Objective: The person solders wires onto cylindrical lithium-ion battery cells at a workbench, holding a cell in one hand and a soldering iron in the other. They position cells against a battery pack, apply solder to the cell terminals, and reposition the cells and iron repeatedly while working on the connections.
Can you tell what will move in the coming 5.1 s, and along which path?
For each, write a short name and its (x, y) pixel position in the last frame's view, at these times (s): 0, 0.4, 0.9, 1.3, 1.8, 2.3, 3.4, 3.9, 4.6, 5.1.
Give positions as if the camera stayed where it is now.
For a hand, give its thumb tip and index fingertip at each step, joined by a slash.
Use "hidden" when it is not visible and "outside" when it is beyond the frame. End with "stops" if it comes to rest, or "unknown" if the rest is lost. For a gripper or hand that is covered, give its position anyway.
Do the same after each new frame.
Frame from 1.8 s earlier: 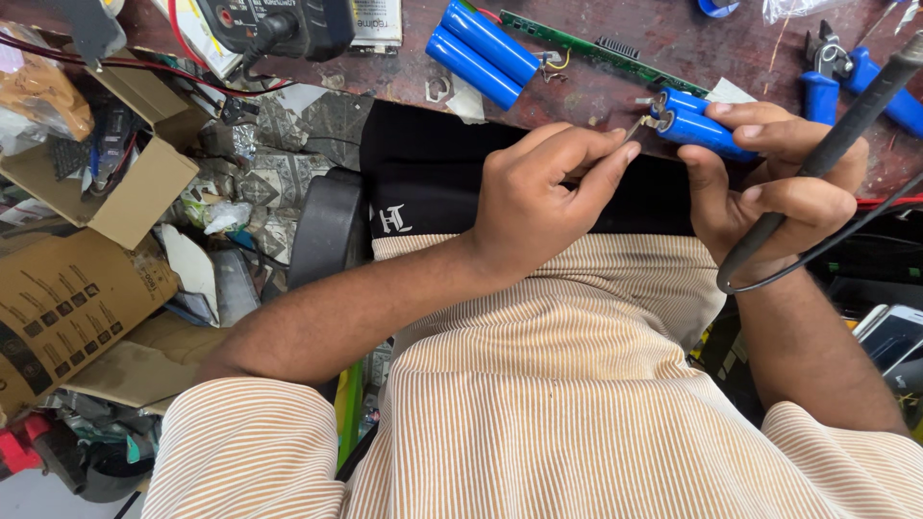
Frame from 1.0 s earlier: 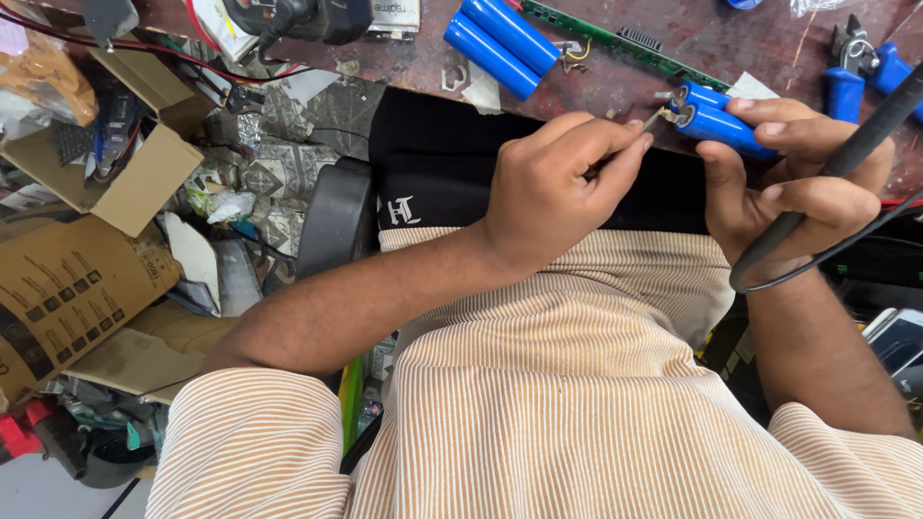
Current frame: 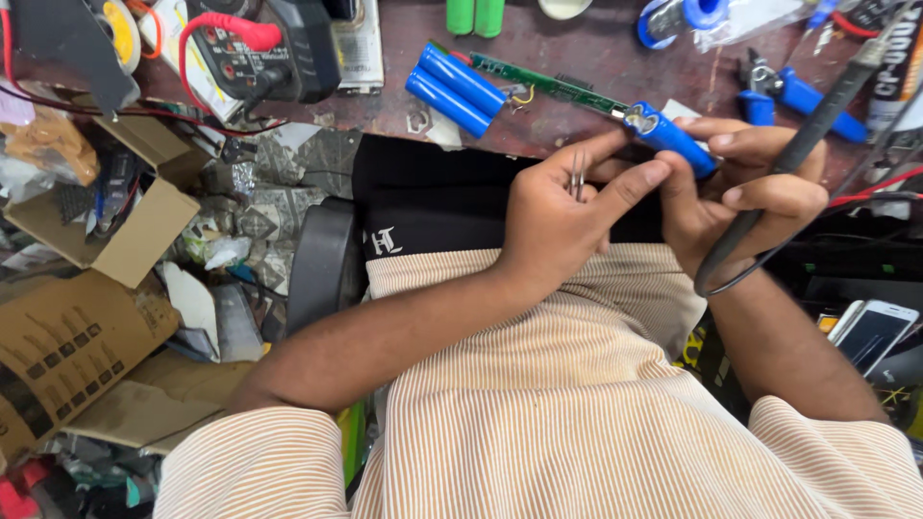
soldering iron: (800, 148) (763, 145) (815, 133) (894, 112) (852, 108) (841, 118) (807, 193) (798, 194) stops
pair of blue battery cells: (671, 140) (640, 162) (634, 164) (640, 167) stops
left hand: (651, 178)/(645, 149) (645, 183)/(625, 138) (652, 180)/(624, 139) (660, 186)/(634, 146) (662, 192)/(633, 150) (663, 192)/(630, 151) (658, 198)/(624, 140) (656, 202)/(618, 141) (649, 202)/(621, 142) (664, 204)/(628, 142)
right hand: (662, 165)/(754, 176) (643, 182)/(724, 193) (794, 173)/(855, 116) outside/(871, 97) (869, 148)/(883, 87) (868, 150)/(874, 100) (820, 199)/(840, 178) (811, 198)/(831, 181) (815, 214)/(833, 190) (808, 213)/(824, 194)

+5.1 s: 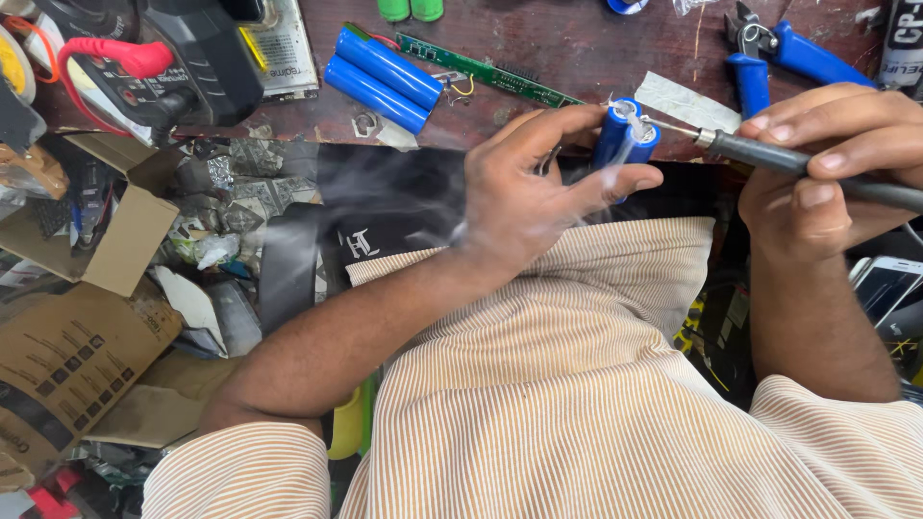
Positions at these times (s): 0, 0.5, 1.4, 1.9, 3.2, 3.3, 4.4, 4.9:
soldering iron: (800, 164) (805, 163) (723, 127) (727, 105) (683, 92) (676, 97) (670, 125) (738, 140)
pair of blue battery cells: (625, 147) (625, 147) (616, 137) (637, 113) (615, 109) (614, 109) (614, 110) (628, 109)
pair of green battery cells: (410, 9) (410, 9) (410, 9) (410, 9) (410, 9) (410, 9) (494, 155) (510, 148)
metal tweezers: (547, 161) (547, 162) (543, 153) (543, 181) hidden hidden hidden hidden
left hand: (650, 182)/(608, 115) (644, 183)/(608, 113) (634, 161)/(609, 103) (610, 184)/(587, 138) outside outside (502, 168)/(515, 103) (513, 172)/(527, 118)
right hand: (810, 180)/(827, 155) (815, 178)/(831, 152) (607, 179)/(692, 171) (634, 124)/(687, 152) (608, 132)/(659, 142) (602, 130)/(654, 147) (606, 133)/(647, 168) (645, 179)/(698, 166)

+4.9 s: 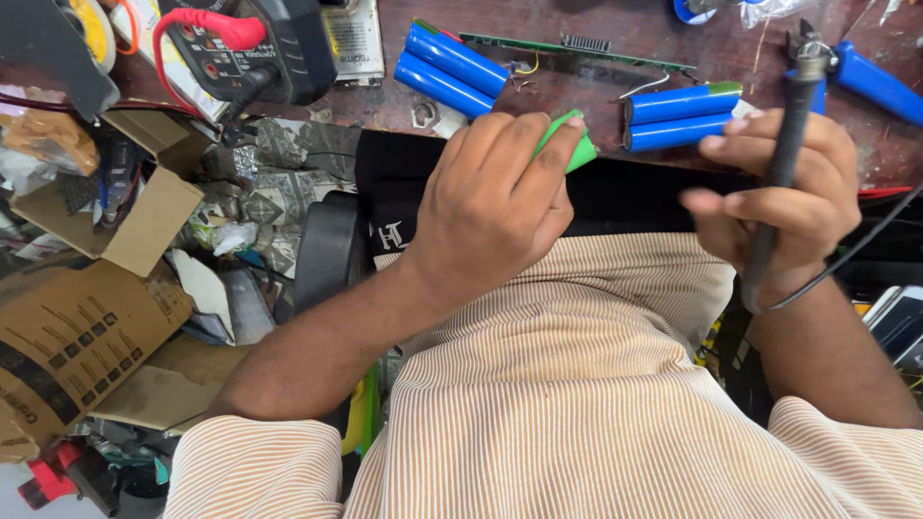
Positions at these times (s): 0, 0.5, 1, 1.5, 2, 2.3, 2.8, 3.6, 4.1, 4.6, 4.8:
soldering iron: (786, 156) (782, 181) (766, 224) (759, 233) (761, 224) (763, 219) (764, 213) (761, 216) (760, 226) stops
right hand: (687, 189)/(742, 179) (748, 220)/(801, 156) (713, 207)/(731, 176) (693, 201)/(713, 185) (708, 205)/(727, 183) (704, 202)/(745, 181) (699, 190)/(763, 175) (697, 190)/(760, 176) (685, 200)/(751, 186) stops

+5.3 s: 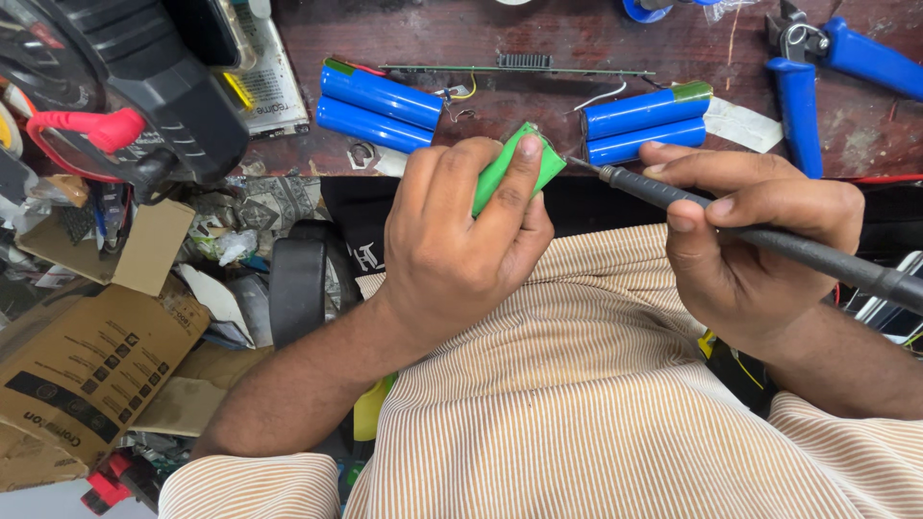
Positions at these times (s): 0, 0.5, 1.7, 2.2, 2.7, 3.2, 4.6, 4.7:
soldering iron: (750, 234) (749, 235) (741, 249) (740, 249) (740, 247) (741, 254) (798, 179) (798, 177)
right hand: (668, 210)/(741, 189) (668, 213)/(737, 196) (653, 221)/(715, 208) (651, 219)/(721, 205) (650, 218)/(722, 203) (655, 221)/(726, 205) (657, 176)/(704, 209) (658, 176)/(703, 210)

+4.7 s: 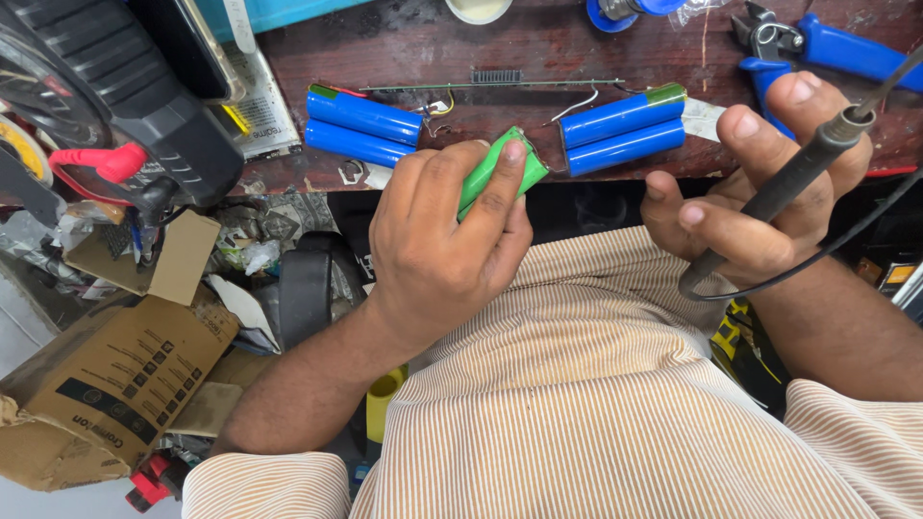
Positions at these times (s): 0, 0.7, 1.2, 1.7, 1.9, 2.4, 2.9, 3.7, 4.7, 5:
soldering iron: (798, 172) (799, 173) (799, 174) (796, 174) (795, 175) (796, 173) (781, 172) (759, 172) (670, 192) (673, 184)
left hand: (514, 197)/(523, 136) (516, 197)/(526, 136) (518, 194)/(527, 137) (517, 195)/(526, 136) (516, 194)/(525, 136) (518, 195)/(527, 136) (513, 195)/(528, 135) (535, 199)/(527, 153) (521, 192)/(508, 189) (524, 192)/(502, 198)
right hand: (656, 176)/(700, 208) (657, 174)/(696, 203) (657, 175)/(699, 203) (655, 174)/(697, 204) (662, 171)/(698, 201) (683, 174)/(700, 199) (656, 171)/(692, 199) (629, 181)/(672, 204) (588, 181)/(621, 219) (586, 179)/(620, 217)

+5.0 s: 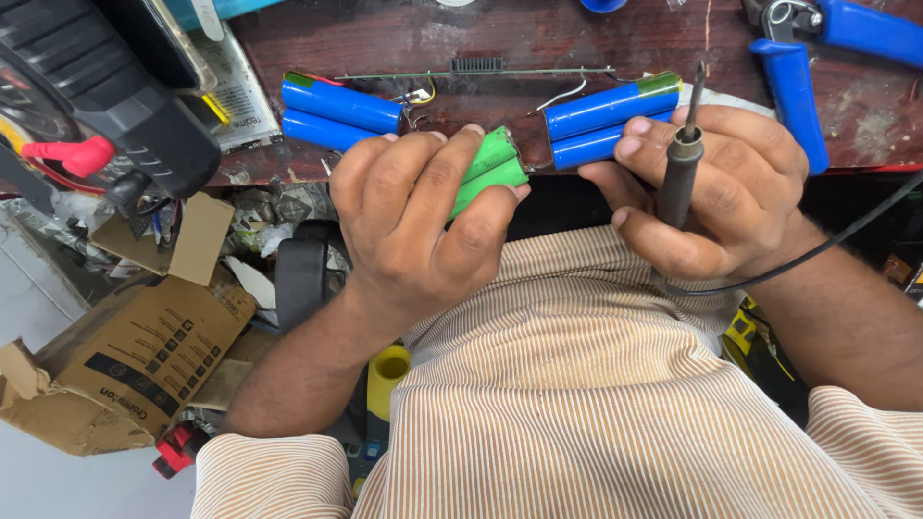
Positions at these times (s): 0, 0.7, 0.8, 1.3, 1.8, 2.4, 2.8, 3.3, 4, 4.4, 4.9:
soldering iron: (679, 176) (689, 169) (693, 165) (704, 145) (697, 144) (706, 138) (724, 132) (740, 128) (798, 129) (822, 143) (796, 146)
pair of blue battery cells: (614, 121) (615, 118) (617, 116) (622, 115) (620, 116) (625, 112) (632, 109) (640, 104) (673, 90) (705, 77) (682, 92)
pair of green battery cells: (480, 173) (479, 162) (480, 159) (486, 156) (496, 155) (501, 150) (492, 153) (501, 135) stops
left hand: (520, 183)/(495, 190) (518, 184)/(516, 189) (518, 181)/(516, 187) (532, 171)/(525, 178) (549, 171)/(528, 175) (557, 164)/(551, 156) (506, 185)/(483, 116) (516, 159)/(504, 85) (516, 166)/(505, 104) (512, 148)/(495, 107) (521, 176)/(492, 97)
right hand: (588, 169)/(620, 210) (586, 175)/(624, 206) (588, 175)/(628, 202) (586, 175)/(638, 187) (587, 177)/(639, 188) (584, 167)/(643, 183) (601, 148)/(663, 180) (612, 138)/(676, 178) (655, 129)/(720, 174) (683, 128)/(753, 172) (660, 132)/(721, 183)

